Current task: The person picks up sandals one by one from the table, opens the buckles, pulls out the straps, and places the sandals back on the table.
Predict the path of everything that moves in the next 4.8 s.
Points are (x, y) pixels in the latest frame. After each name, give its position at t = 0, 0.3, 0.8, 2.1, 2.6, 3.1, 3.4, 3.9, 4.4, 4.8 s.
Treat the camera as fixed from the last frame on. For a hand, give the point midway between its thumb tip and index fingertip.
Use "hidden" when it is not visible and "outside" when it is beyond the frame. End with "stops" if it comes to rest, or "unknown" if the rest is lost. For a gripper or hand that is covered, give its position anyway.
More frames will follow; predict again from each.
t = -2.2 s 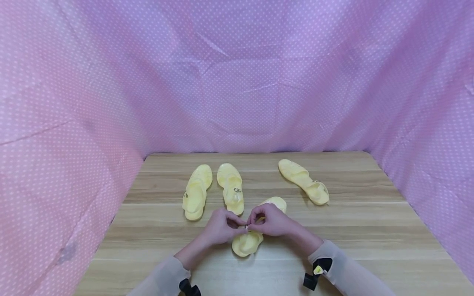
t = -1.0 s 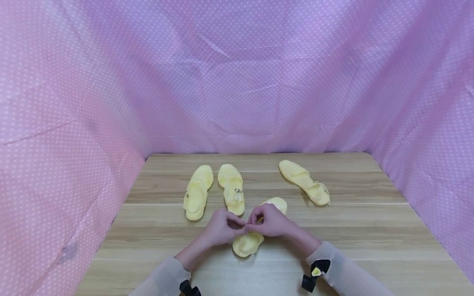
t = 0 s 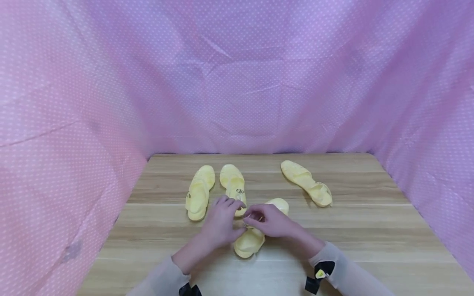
right hand: (244, 224) (249, 230) (252, 230) (250, 228) (253, 228) (253, 228) (251, 225) (253, 228) (249, 226) (254, 227)

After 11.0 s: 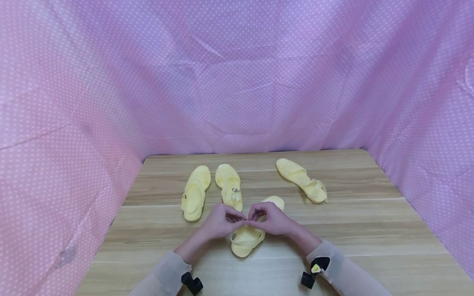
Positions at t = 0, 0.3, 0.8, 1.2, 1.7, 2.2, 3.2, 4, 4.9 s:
yellow jelly sandal: (254, 229) (254, 229) (254, 229) (254, 230) (254, 229) (254, 229) (264, 196) (264, 189) (265, 195)
yellow jelly sandal: (301, 180) (301, 180) (301, 180) (301, 180) (301, 180) (301, 180) (301, 180) (302, 180) (274, 207)
left hand: (245, 224) (244, 224) (245, 224) (245, 225) (245, 225) (243, 225) (263, 214) (278, 210) (260, 209)
right hand: (246, 227) (247, 227) (246, 226) (246, 228) (246, 227) (249, 229) (261, 174) (305, 185) (282, 214)

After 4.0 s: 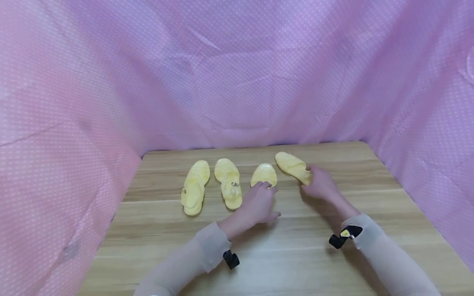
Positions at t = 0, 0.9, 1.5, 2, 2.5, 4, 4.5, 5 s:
yellow jelly sandal: (301, 173) (272, 200) (257, 233) (253, 232) (248, 236) stops
left hand: (277, 203) (258, 203) (242, 235) (254, 235) (263, 233) stops
right hand: (304, 178) (281, 207) (262, 237) (266, 224) (267, 228) (261, 230) stops

